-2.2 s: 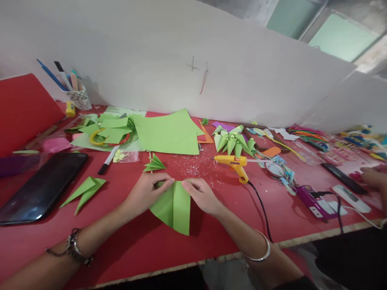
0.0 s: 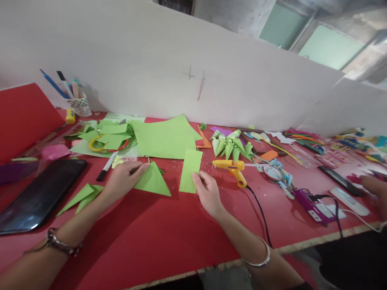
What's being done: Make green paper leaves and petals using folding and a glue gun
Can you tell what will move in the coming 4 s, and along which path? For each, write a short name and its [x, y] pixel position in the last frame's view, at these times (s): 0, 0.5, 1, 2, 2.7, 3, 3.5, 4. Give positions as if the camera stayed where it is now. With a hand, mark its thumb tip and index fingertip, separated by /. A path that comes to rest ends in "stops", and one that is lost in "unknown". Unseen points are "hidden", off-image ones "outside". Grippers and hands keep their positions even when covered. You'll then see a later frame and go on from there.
green folded paper triangle: [159, 182] [157, 178] [157, 178] [171, 183] [170, 183] [169, 186] [175, 208] [182, 219]
green rectangular paper strip: [190, 171] [175, 186] [148, 152] [115, 137] stops
right hand: [193, 175]/[201, 187] [180, 188]/[190, 198] [181, 189]/[179, 198] [183, 193]/[180, 176] [184, 194]/[177, 179] [182, 195]/[176, 178] [190, 199]/[182, 202] [195, 221]/[181, 218]

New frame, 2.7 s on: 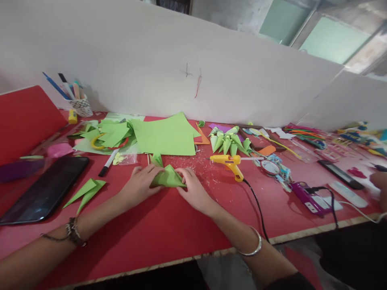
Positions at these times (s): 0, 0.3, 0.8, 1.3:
green folded paper triangle: [168, 178] [167, 180] [172, 200] [179, 211]
left hand: [160, 184]/[163, 173] [158, 187]/[165, 175] [162, 233]/[180, 204] [162, 216]/[169, 220]
right hand: [181, 188]/[174, 174] [179, 188]/[173, 172] [187, 191]/[179, 195] [192, 213]/[178, 210]

